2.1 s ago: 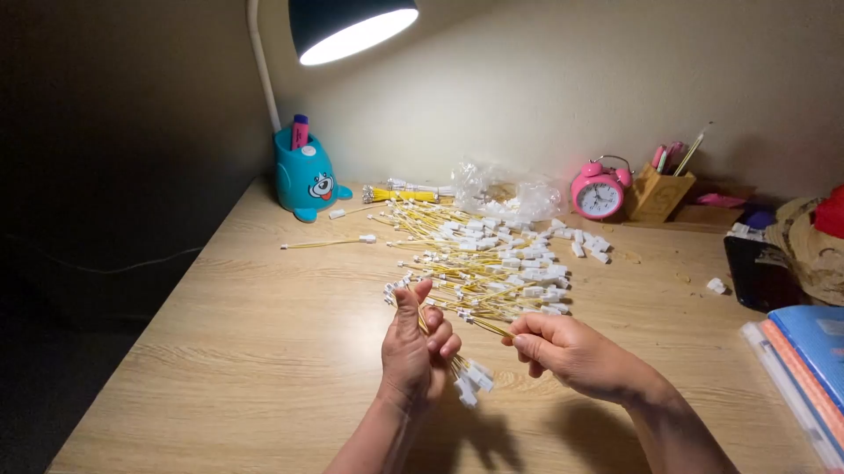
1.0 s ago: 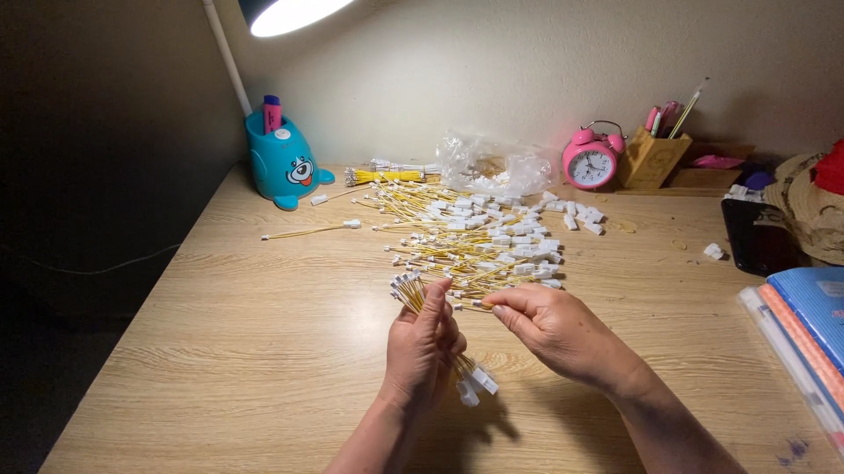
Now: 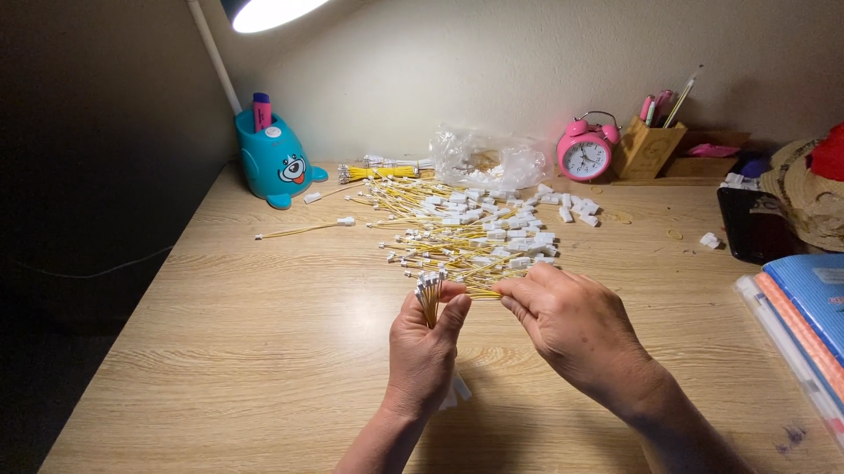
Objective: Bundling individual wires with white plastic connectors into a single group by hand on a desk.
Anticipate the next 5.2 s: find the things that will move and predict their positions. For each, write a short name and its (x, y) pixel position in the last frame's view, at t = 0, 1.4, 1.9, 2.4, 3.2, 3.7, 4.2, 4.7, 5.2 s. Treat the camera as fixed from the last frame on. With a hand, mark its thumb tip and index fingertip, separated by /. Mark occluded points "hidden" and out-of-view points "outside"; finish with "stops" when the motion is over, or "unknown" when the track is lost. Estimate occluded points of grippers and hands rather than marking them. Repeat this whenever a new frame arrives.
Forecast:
bundle of yellow wires with white connectors: (437, 334) (440, 341) (441, 342) (434, 334) (431, 335) (433, 337) (463, 347) (448, 340) (423, 335)
small bunch of yellow wires: (514, 296) (511, 297) (494, 319) (497, 307) (513, 298) (536, 288) (488, 343) hidden hidden
left hand: (465, 297)/(462, 292) (447, 288)/(448, 281) (435, 284)/(445, 290) (409, 286)/(425, 290) (409, 284)/(424, 284) (425, 284)/(442, 292) (465, 303)/(485, 295) (427, 291)/(451, 296) (403, 279)/(424, 283)
right hand: (503, 304)/(498, 292) (506, 297)/(502, 312) (470, 328)/(465, 310) (485, 296)/(491, 320) (511, 292)/(504, 280) (543, 277)/(523, 275) (479, 321)/(475, 273) (467, 329)/(479, 266) (436, 361)/(449, 365)

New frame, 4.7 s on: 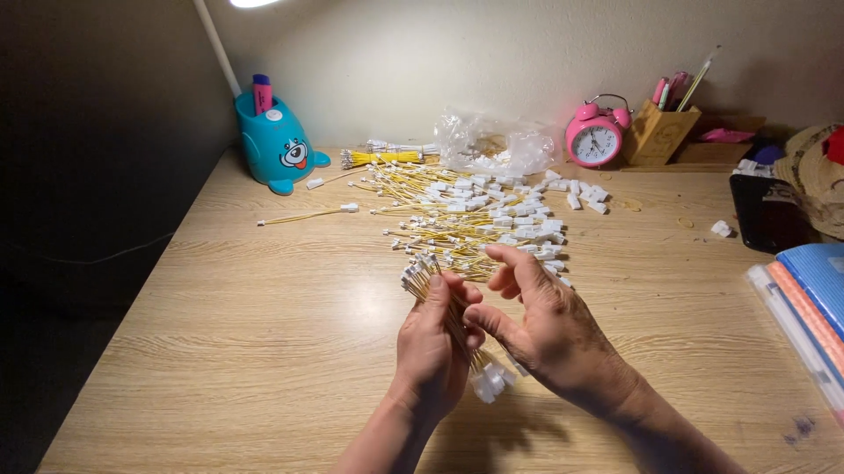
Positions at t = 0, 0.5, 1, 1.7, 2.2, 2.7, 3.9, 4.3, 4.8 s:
bundle of yellow wires with white connectors: (456, 327) (430, 321) (443, 321) (473, 332) (415, 309) (421, 310) (450, 325) stops
few yellow wires with white connectors: hidden hidden hidden hidden (501, 276) (487, 269) (464, 308) (464, 316) (461, 325)
left hand: (435, 277)/(459, 282) (411, 265)/(432, 269) (419, 266)/(440, 266) (463, 277)/(484, 281) (393, 265)/(408, 264) (396, 267)/(413, 264) (445, 272)/(458, 279) (442, 273)/(459, 279) (445, 269)/(461, 288)
right hand: (476, 315)/(489, 252) (443, 348)/(457, 352) (457, 348)/(454, 350) (467, 211)/(447, 180) (496, 272)/(498, 271) (478, 272)/(485, 264) (447, 284)/(436, 222) (447, 275)/(440, 259) (445, 271)/(430, 259)

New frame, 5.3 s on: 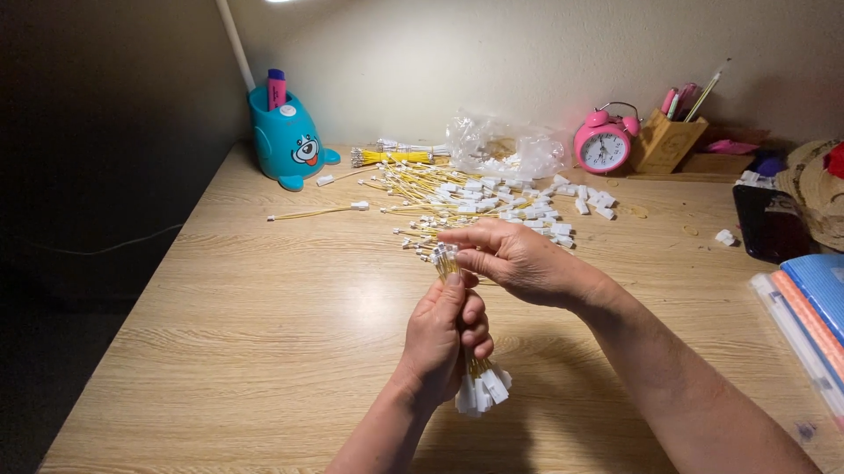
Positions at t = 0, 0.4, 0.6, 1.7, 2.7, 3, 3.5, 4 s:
bundle of yellow wires with white connectors: (463, 325) (432, 314) (434, 312) (434, 313) (439, 312) (439, 310) (441, 311) (419, 309)
few yellow wires with white connectors: hidden hidden hidden (502, 230) (454, 298) (460, 294) hidden hidden
left hand: (459, 272)/(469, 287) (413, 265)/(429, 269) (415, 267)/(431, 270) (412, 265)/(430, 267) (423, 265)/(445, 258) (418, 265)/(439, 257) (422, 271)/(444, 266) (395, 266)/(410, 266)
right hand: (458, 255)/(438, 237) (514, 236)/(508, 233) (501, 245)/(497, 241) (506, 220)/(514, 225) (451, 303)/(453, 323) (461, 287)/(447, 282) (452, 302)/(445, 296) (522, 253)/(517, 252)

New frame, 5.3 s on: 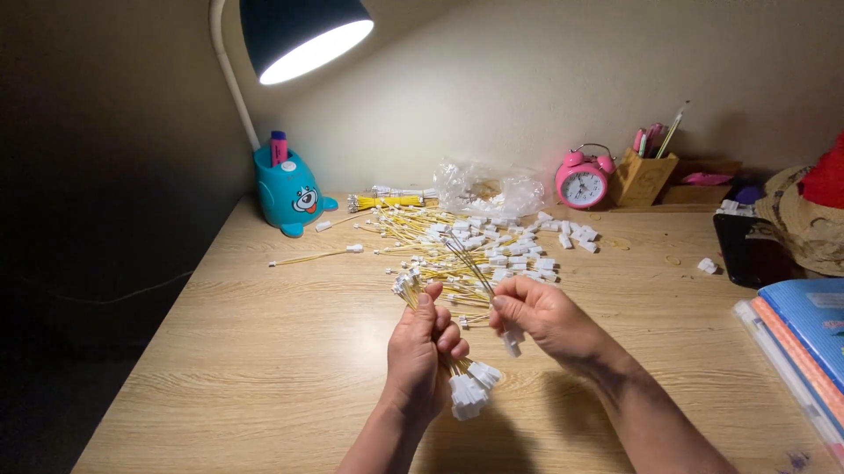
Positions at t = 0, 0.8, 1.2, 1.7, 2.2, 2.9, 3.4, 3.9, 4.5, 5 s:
bundle of yellow wires with white connectors: (440, 340) (479, 342) (486, 345) (481, 341) (476, 349) (419, 332) (423, 334) (439, 332) (456, 339) (400, 324)
few yellow wires with white connectors: (483, 283) (488, 330) (497, 329) (497, 330) (491, 345) hidden hidden hidden hidden hidden
few yellow wires with white connectors: hidden hidden hidden hidden hidden hidden (493, 319) (495, 289) (467, 326) hidden
left hand: (426, 294)/(440, 284) (468, 300)/(482, 297) (476, 300)/(489, 302) (467, 298)/(482, 304) (460, 304)/(473, 304) (401, 297)/(415, 291) (405, 301)/(418, 296) (423, 295)/(436, 289) (447, 301)/(459, 296) (388, 283)/(403, 278)
right hand: (496, 302)/(493, 306) (498, 343)/(505, 353) (508, 341)/(513, 348) (513, 344)/(520, 357) (499, 353)/(507, 360) (514, 323)/(509, 309) (506, 318)/(512, 321) (503, 300)/(497, 295) (465, 336)/(467, 336) (478, 326)/(476, 322)

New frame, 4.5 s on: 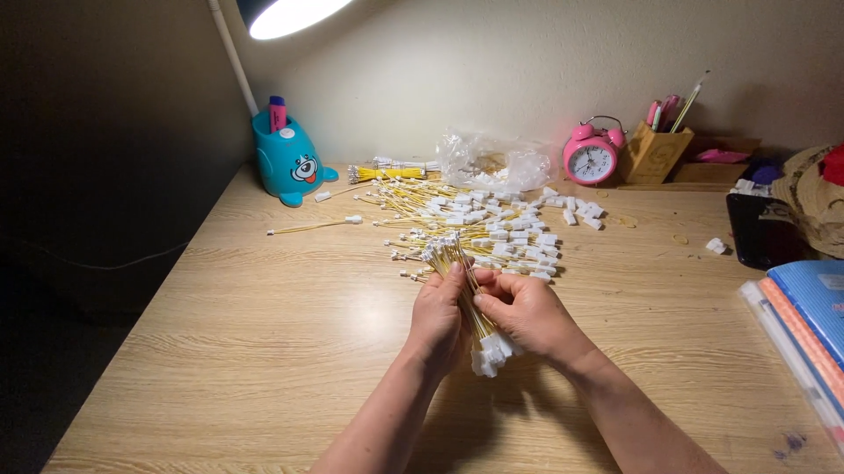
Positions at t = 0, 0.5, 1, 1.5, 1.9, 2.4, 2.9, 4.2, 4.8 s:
bundle of yellow wires with white connectors: (466, 303) (409, 285) (397, 284) (406, 288) (423, 291) (440, 296) (445, 296) (433, 294) (430, 290)
few yellow wires with white connectors: hidden hidden hidden hidden (502, 266) (473, 272) (467, 294) hidden hidden
left hand: (459, 264)/(471, 261) (399, 243)/(415, 239) (388, 245)/(400, 240) (395, 248)/(407, 244) (415, 250)/(424, 249) (455, 254)/(453, 248) (455, 256)/(457, 247) (433, 246)/(444, 249) (411, 242)/(429, 246)
right hand: (475, 299)/(477, 300) (489, 292)/(487, 287) (492, 285)/(501, 287) (518, 284)/(524, 280) (526, 275)/(531, 279) (484, 301)/(483, 302) (473, 317)/(473, 315) (511, 284)/(506, 288) (490, 281)/(486, 278)

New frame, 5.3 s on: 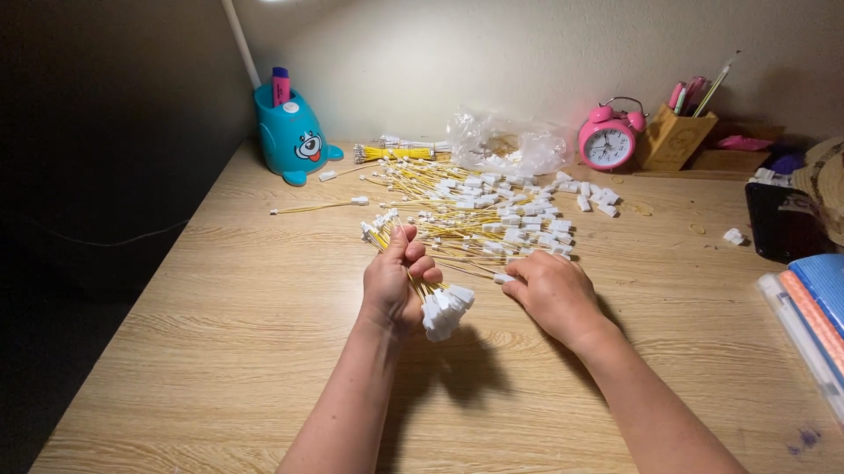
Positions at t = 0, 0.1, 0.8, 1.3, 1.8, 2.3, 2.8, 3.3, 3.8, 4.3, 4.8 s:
bundle of yellow wires with white connectors: (413, 273) (413, 273) (437, 276) (445, 277) (432, 273) (432, 273) (413, 270) (418, 274) (432, 275) stops
few yellow wires with white connectors: hidden hidden (483, 254) (464, 263) (455, 264) hidden hidden hidden hidden hidden hidden
single yellow wire with white connector: hidden hidden hidden hidden hidden hidden (473, 268) (475, 272) (450, 264) hidden hidden
left hand: (395, 226)/(412, 230) (394, 226)/(411, 230) (429, 226)/(443, 227) (439, 229)/(453, 228) (410, 231)/(427, 231) (411, 229)/(429, 225) (398, 225)/(412, 225) (403, 231)/(415, 231) (411, 234)/(426, 236) stops
right hand: (507, 285)/(507, 274) (504, 287)/(509, 282) (507, 267)/(505, 285) (485, 284)/(480, 284) (494, 298)/(491, 296) (491, 288)/(490, 289) (516, 260)/(516, 258) (507, 282)/(508, 277) (486, 290)/(482, 290) (532, 252)/(531, 249) (553, 267)/(554, 244)

